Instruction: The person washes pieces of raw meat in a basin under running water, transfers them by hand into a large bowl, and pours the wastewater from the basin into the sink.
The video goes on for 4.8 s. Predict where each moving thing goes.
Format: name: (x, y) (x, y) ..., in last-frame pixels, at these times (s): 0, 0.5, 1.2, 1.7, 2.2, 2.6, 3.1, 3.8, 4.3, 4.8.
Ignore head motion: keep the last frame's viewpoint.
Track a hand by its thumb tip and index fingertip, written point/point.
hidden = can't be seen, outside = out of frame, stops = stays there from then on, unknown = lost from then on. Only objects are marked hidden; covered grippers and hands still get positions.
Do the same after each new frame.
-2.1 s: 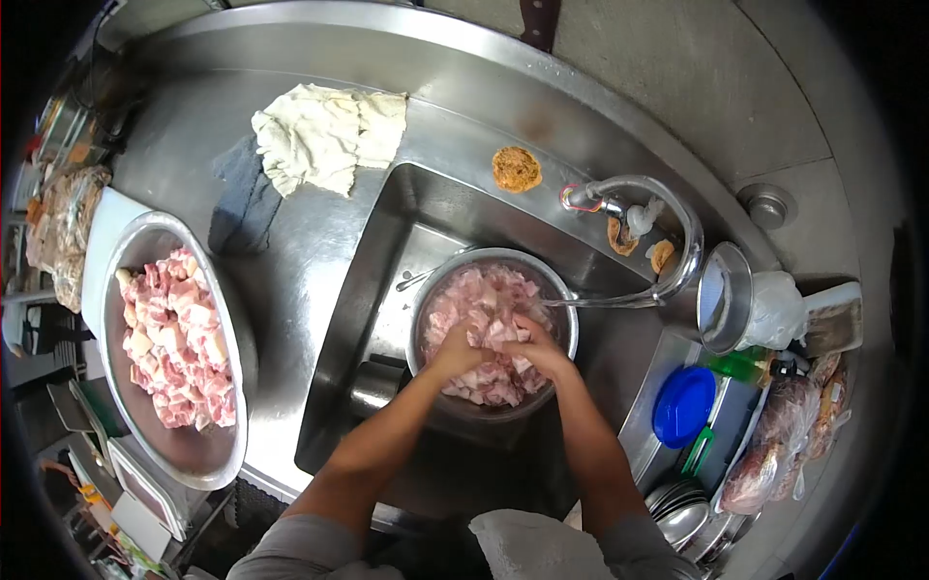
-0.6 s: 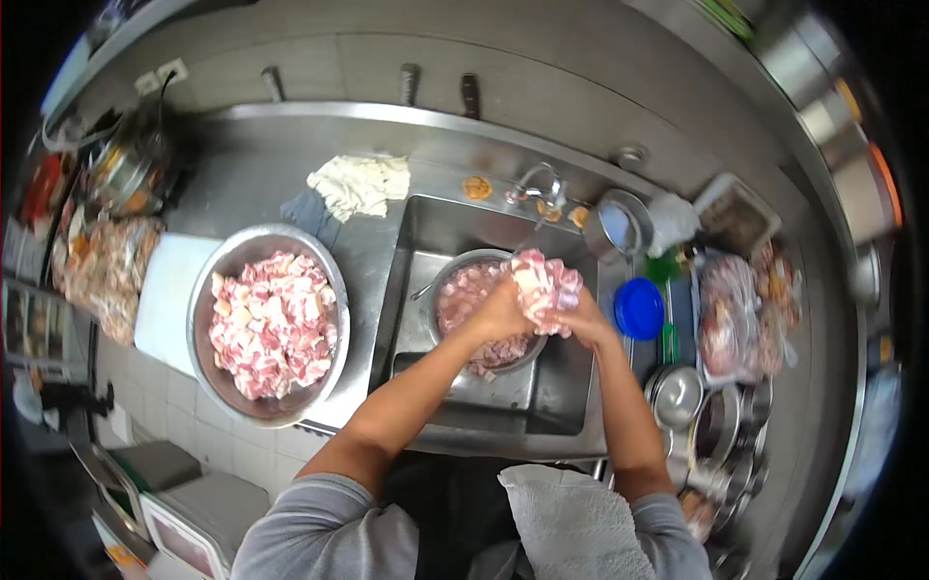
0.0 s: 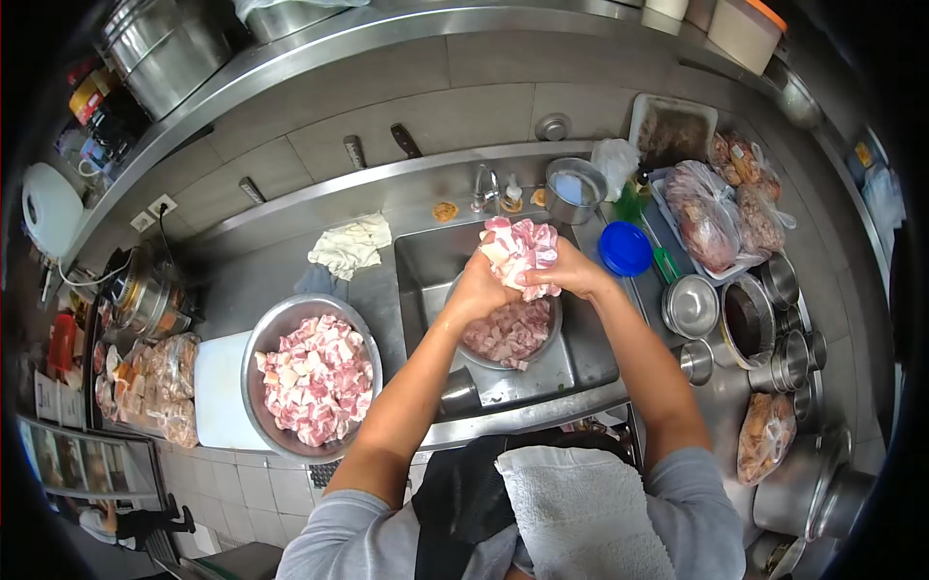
handful of raw meat pieces: (520, 257) (459, 269) hidden hidden hidden hidden hidden hidden hidden hidden
handful of raw meat pieces: hidden hidden hidden hidden hidden hidden (508, 328) (510, 283) (519, 265) (394, 288)
left hand: (522, 287)/(514, 237) (472, 303)/(439, 248) (288, 420)/(269, 404) (470, 342)/(467, 327) (483, 309)/(480, 308) (498, 312)/(490, 307) (488, 330)/(465, 311) (522, 296)/(503, 271) (527, 290)/(512, 254) (416, 318)/(379, 274)
right hand: (523, 277)/(514, 245) (460, 295)/(449, 249) (489, 325)/(479, 309) (508, 365)/(508, 358) (513, 303)/(515, 299) (500, 301)/(497, 300) (505, 305)/(505, 290) (515, 299)/(511, 278) (514, 277)/(508, 258) (389, 310)/(382, 271)

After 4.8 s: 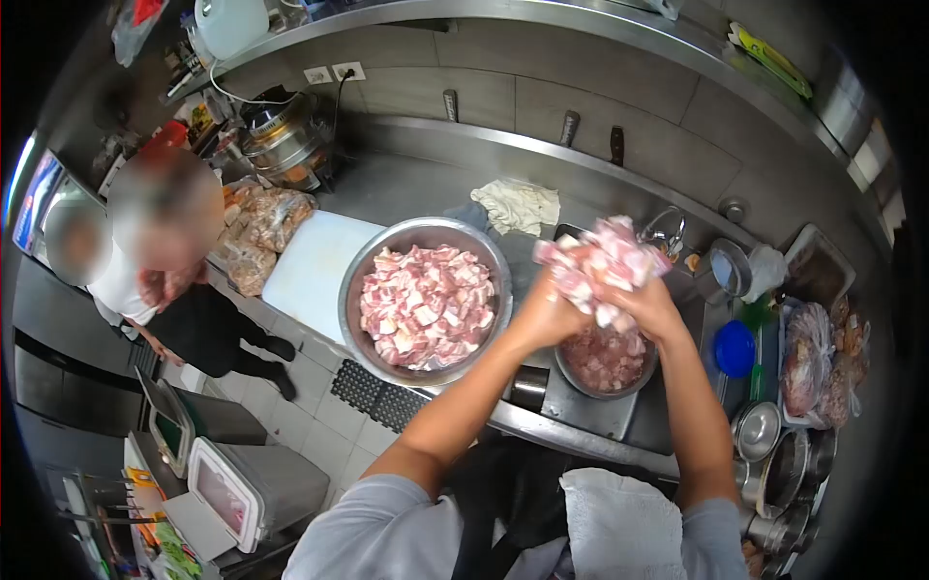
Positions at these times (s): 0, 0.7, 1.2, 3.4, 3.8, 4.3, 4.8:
handful of raw meat pieces: hidden hidden hidden (611, 344) (644, 310) (592, 227) hidden
left hand: (603, 306)/(594, 249) (424, 345)/(411, 321) (420, 362)/(415, 338) (611, 338)/(611, 337) (651, 319)/(647, 300) (600, 260)/(575, 205) (410, 309)/(401, 285)
right hand: (595, 286)/(598, 249) (514, 318)/(503, 298) (486, 296)/(487, 297) (612, 329)/(602, 335) (654, 306)/(646, 304) (617, 234)/(609, 227) (498, 299)/(496, 281)

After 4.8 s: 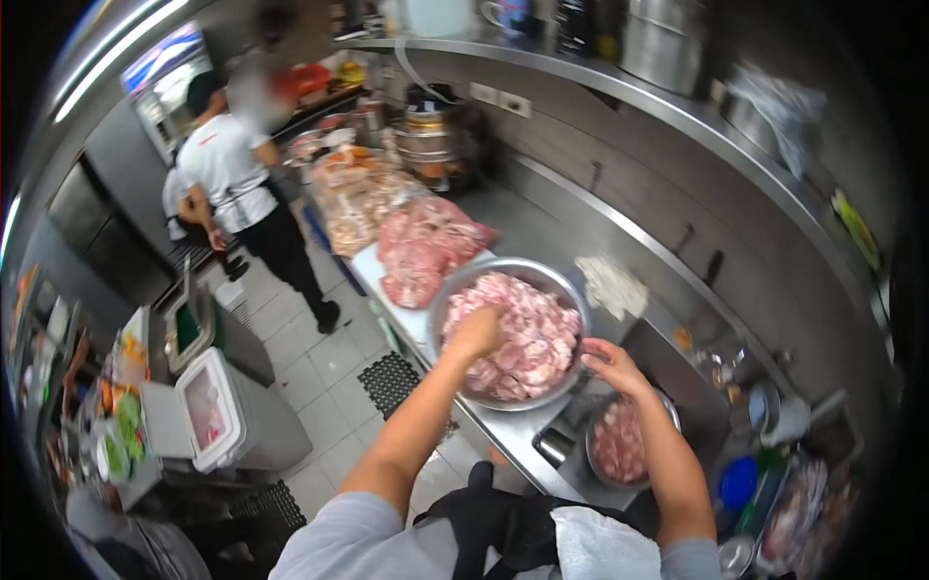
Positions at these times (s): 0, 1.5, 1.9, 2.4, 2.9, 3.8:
handful of raw meat pieces: hidden hidden hidden (633, 441) (688, 415) hidden
left hand: (506, 333)/(506, 309) (621, 433)/(622, 413) (629, 446)/(617, 433) (638, 442)/(634, 426) (681, 432)/(692, 399) (493, 369)/(509, 340)
right hand: (585, 355)/(586, 341) (638, 426)/(643, 421) (633, 437)/(627, 444) (642, 423)/(636, 425) (695, 402)/(691, 399) (608, 365)/(611, 351)

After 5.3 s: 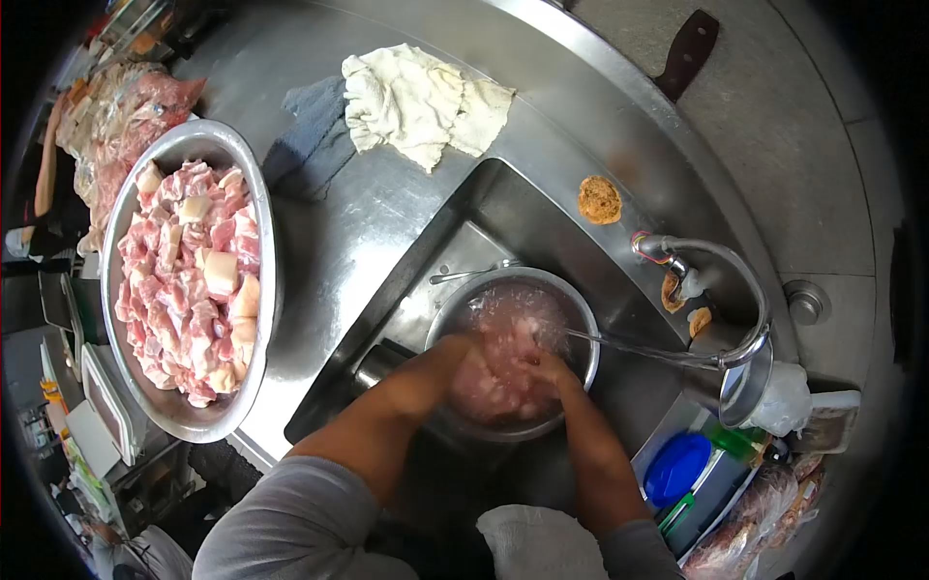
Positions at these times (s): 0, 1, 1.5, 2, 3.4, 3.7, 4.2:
handful of raw meat pieces: hidden (511, 428) (504, 529) (49, 395) hidden hidden hidden
left hand: (487, 364)/(484, 348) (519, 439)/(517, 409) (506, 560)/(534, 518) unknown
right hand: (514, 362)/(522, 347) (528, 415)/(526, 398) (533, 531)/(548, 485) (46, 391)/(44, 317) (474, 473)/(475, 455) (507, 437)/(512, 420) (529, 358)/(550, 325)

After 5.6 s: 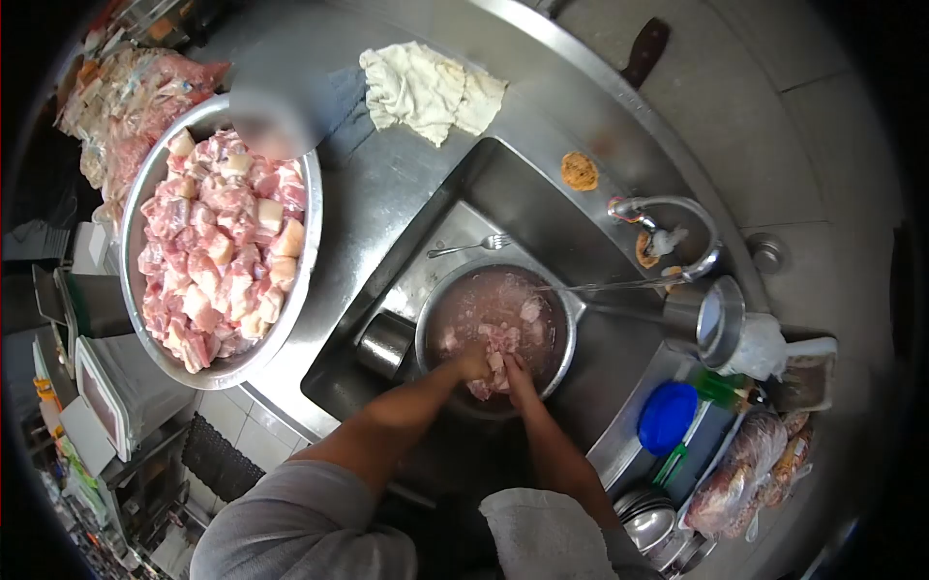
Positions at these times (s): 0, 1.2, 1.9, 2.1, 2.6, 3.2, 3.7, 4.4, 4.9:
handful of raw meat pieces: (495, 365) (51, 248) hidden hidden hidden hidden hidden hidden hidden
handful of raw meat pieces: hidden hidden hidden hidden hidden hidden (477, 373) (400, 433) hidden
left hand: (489, 378)/(487, 342) (71, 325)/(51, 240) (221, 409)/(217, 400) (442, 370)/(461, 346) (468, 330)/(474, 307) (456, 375)/(468, 344) (477, 380)/(476, 371) (375, 449)/(385, 382) (99, 349)/(89, 329)
right hand: (504, 350)/(500, 347) (56, 294)/(75, 216) (476, 397)/(482, 381) (505, 393)/(510, 377) (518, 320)/(539, 294) (478, 370)/(481, 348) (478, 355)/(470, 356) (381, 425)/(414, 362) (441, 372)/(455, 349)

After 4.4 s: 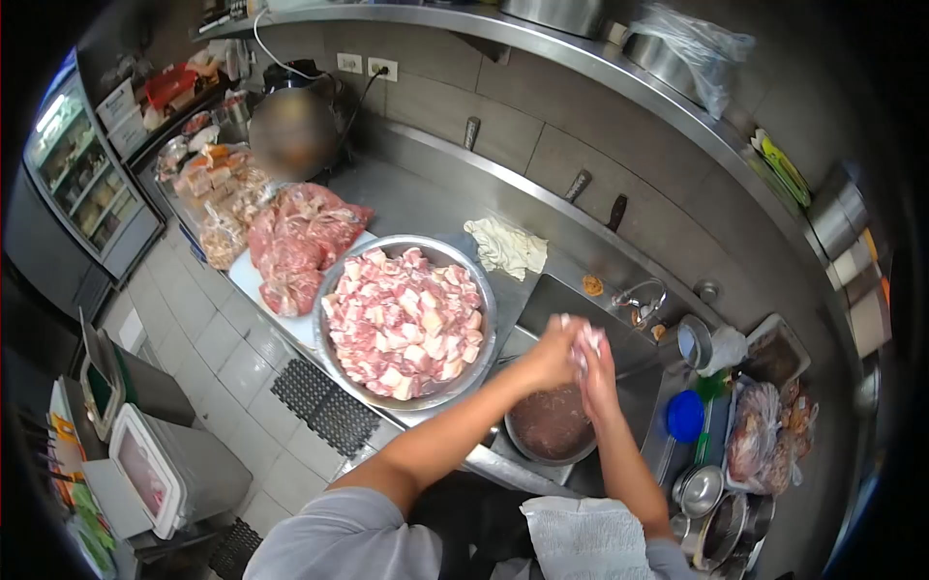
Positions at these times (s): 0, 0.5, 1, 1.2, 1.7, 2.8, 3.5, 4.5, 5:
small raw meat scraps: hidden hidden hidden hidden hidden hidden (537, 428) (528, 405) hidden
left hand: (576, 358)/(582, 323) (314, 373)/(308, 355) (340, 512)/(333, 507) (347, 515)/(336, 507) (337, 519)/(328, 510) (319, 518)/(315, 511) (330, 522)/(328, 516) (333, 530)/(333, 523) (325, 471)/(324, 462)
right hand: (583, 337)/(582, 326) (559, 381)/(558, 376) (547, 421)/(558, 412) (539, 425)/(550, 418) (516, 434)/(513, 432) (552, 396)/(549, 394) (534, 425)/(528, 420) (523, 400)/(522, 395) (542, 341)/(537, 327)

